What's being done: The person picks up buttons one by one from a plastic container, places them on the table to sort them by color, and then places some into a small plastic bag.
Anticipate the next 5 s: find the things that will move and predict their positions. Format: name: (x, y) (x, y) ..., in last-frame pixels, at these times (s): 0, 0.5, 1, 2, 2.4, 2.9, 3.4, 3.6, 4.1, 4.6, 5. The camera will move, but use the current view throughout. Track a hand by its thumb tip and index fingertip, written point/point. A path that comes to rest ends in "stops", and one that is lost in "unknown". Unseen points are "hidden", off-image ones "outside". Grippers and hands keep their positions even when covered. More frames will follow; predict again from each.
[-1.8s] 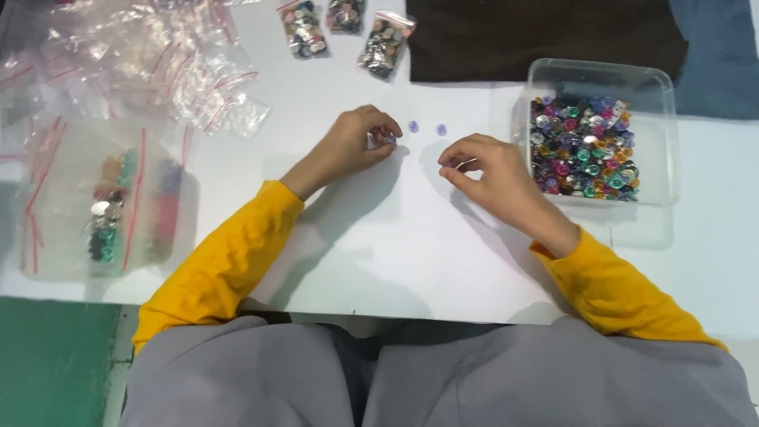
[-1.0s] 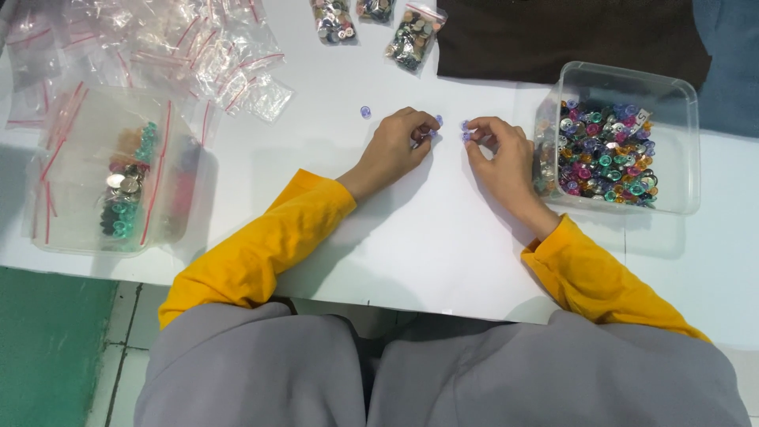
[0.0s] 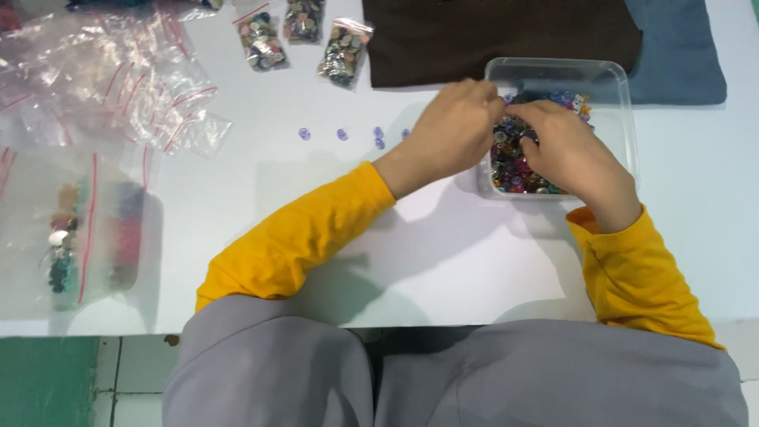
left hand: (484, 123)/(491, 119) (504, 124)/(506, 135) (512, 117)/(508, 128) (307, 164)/(308, 150) (302, 149)/(294, 127) (312, 144)/(305, 128) (316, 142)/(300, 123) (329, 135)/(313, 116) (357, 133)/(358, 132) (380, 127)/(380, 92) (510, 127)/(522, 113)
right hand: (531, 139)/(510, 107) (529, 142)/(520, 137) (538, 120)/(530, 111) (346, 148)/(347, 138) (342, 147)/(344, 119) (343, 138)/(346, 124) (359, 109)/(363, 112) (385, 137)/(392, 117) (404, 140)/(398, 128) (416, 137)/(402, 118) (540, 126)/(533, 111)

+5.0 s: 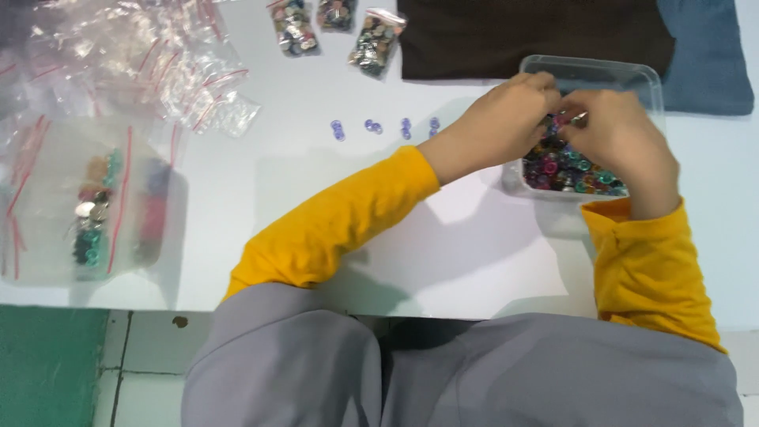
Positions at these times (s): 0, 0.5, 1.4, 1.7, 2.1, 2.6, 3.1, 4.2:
translucent purple button: hidden hidden hidden hidden hidden (589, 87) (587, 83) (516, 68)
left hand: (536, 128)/(549, 114) (529, 129)/(534, 129) (557, 113)/(554, 108) (565, 101)/(569, 95) (574, 106)/(578, 92) (570, 91)/(580, 89) (586, 93)/(591, 83) (476, 42)/(475, 28)
right hand: (565, 129)/(558, 114) (562, 144)/(557, 114) (570, 125)/(565, 104) (573, 111)/(576, 101) (578, 105)/(580, 93) (586, 95)/(567, 87) (596, 84)/(572, 86) (520, 75)/(509, 53)

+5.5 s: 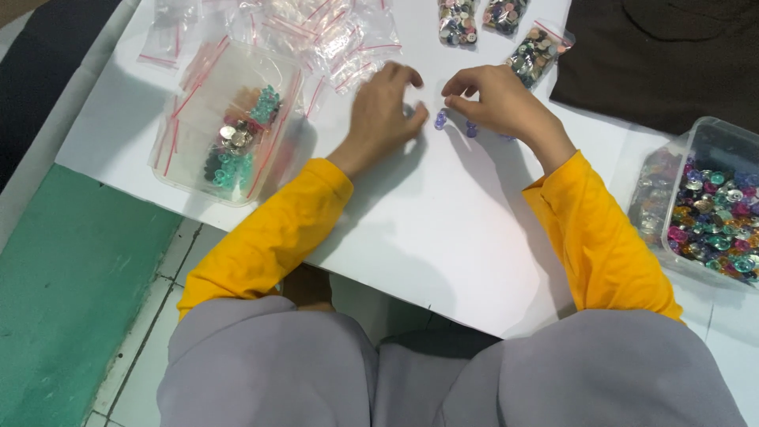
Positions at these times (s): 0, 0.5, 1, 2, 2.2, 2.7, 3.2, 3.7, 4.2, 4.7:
small clear zip bag: hidden hidden (493, 70) (463, 86) (463, 82) (457, 87) (431, 70) (417, 94) (455, 101) (428, 92)
translucent purple button: (441, 116) (441, 116) (441, 116) (441, 116) (441, 116) (441, 116) (441, 116) (465, 89) (477, 83) hidden
translucent purple button: (439, 125) (439, 125) (439, 125) (439, 125) (439, 125) (439, 125) (439, 125) (464, 95) (480, 89) hidden
left hand: (421, 105)/(416, 86) (400, 89)/(403, 87) (427, 80)/(428, 71) (488, 106)/(467, 41) (490, 105)/(469, 43) (487, 112)/(465, 48) (459, 73)/(439, 43) (430, 75)/(424, 44) (479, 122)/(465, 71) (444, 75)/(432, 45)
right hand: (449, 99)/(445, 98) (453, 95)/(450, 91) (489, 63)/(488, 61) (470, 80)/(480, 79) (483, 55)/(487, 76) (476, 85)/(475, 59) (471, 70)/(461, 67) (462, 96)/(456, 88) (486, 93)/(467, 72) (457, 138)/(454, 117)

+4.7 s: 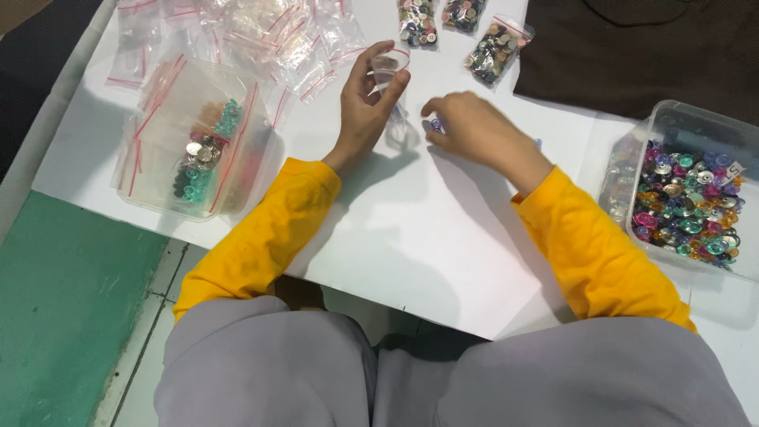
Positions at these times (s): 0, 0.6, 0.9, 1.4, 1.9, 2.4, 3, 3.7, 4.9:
small clear zip bag: (393, 93) (413, 114) (418, 119) (416, 117) (396, 106) (419, 122) (476, 149) (476, 144) (468, 139)
translucent purple button: (436, 121) (454, 60) (438, 94) hidden hidden hidden hidden hidden hidden
translucent purple button: (470, 133) (470, 133) hidden hidden hidden (476, 76) (487, 100) hidden hidden
translucent purple button: (436, 127) (454, 63) (437, 98) hidden hidden hidden hidden hidden hidden
translucent purple button: (477, 137) (477, 137) hidden hidden hidden (477, 79) (489, 103) hidden hidden
left hand: (406, 75)/(393, 47) (442, 131)/(414, 82) (446, 135)/(419, 91) (445, 132)/(416, 87) (403, 90)/(392, 60) (413, 103)/(455, 95) (470, 137)/(512, 134) (474, 125)/(509, 125) (473, 121)/(499, 123)
right hand: (429, 136)/(426, 116) (444, 75)/(443, 59) (440, 110)/(423, 97) (426, 96)/(426, 87) (481, 130)/(474, 135) (471, 84)/(470, 72) (494, 109)/(483, 99) (513, 95)/(496, 90) (498, 110)/(491, 96)

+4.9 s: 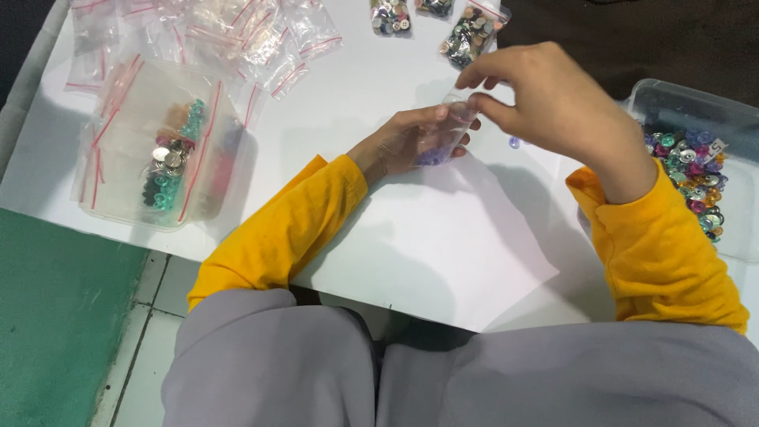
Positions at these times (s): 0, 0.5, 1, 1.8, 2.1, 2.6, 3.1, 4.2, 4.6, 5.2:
small clear zip bag: (445, 130) (441, 126) (447, 131) (434, 105) (460, 95) (440, 99) (444, 103) (473, 99) (460, 101) (471, 112)
translucent purple button: (515, 142) (495, 119) (471, 92) hidden hidden hidden hidden hidden hidden hidden
left hand: (447, 112)/(475, 112) (440, 94)/(477, 108) (451, 116)/(475, 109) (412, 71)/(449, 71) (456, 114)/(456, 100) (448, 116)/(450, 110) (452, 125)/(446, 120) (459, 118)/(461, 114) (450, 117)/(451, 117) (462, 139)/(460, 104)
right hand: (471, 100)/(463, 85) (516, 151)/(508, 136) (472, 104)/(473, 79) (440, 129)/(445, 128) (457, 112)/(469, 117) (464, 122)/(465, 116) (455, 120)/(453, 115) (477, 107)/(473, 110) (465, 114)/(464, 113) (465, 114)/(464, 112)

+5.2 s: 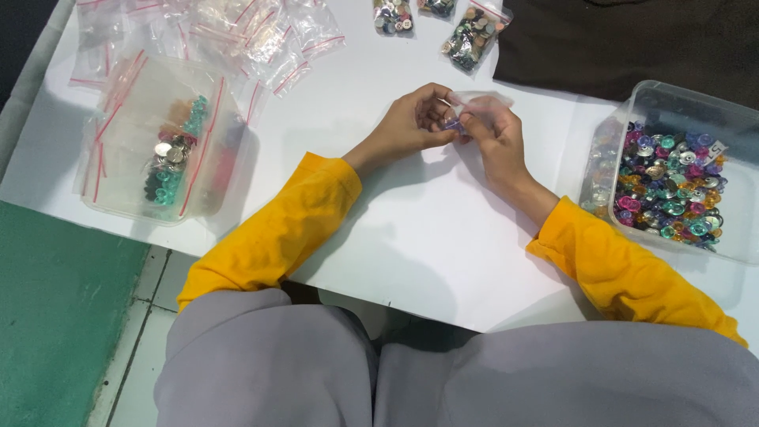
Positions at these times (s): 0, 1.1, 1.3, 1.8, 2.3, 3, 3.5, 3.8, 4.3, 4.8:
small clear zip bag: (470, 111) (476, 88) (477, 87) (472, 97) (462, 113) (477, 94) (478, 96) (476, 93) stops
left hand: (460, 139)/(459, 103) (456, 121)/(457, 104) (455, 116)/(457, 103) (455, 129)/(458, 108) (450, 140)/(448, 118) (454, 133)/(455, 106) (448, 126)/(454, 102) stops
right hand: (463, 113)/(462, 112) (469, 107)/(463, 108) (468, 106)/(462, 106) (467, 116)/(468, 105) (447, 128)/(452, 104) (461, 117)/(465, 99) (467, 114)/(471, 95) (463, 118)/(471, 95) (458, 118)/(475, 94) (466, 128)/(473, 95)

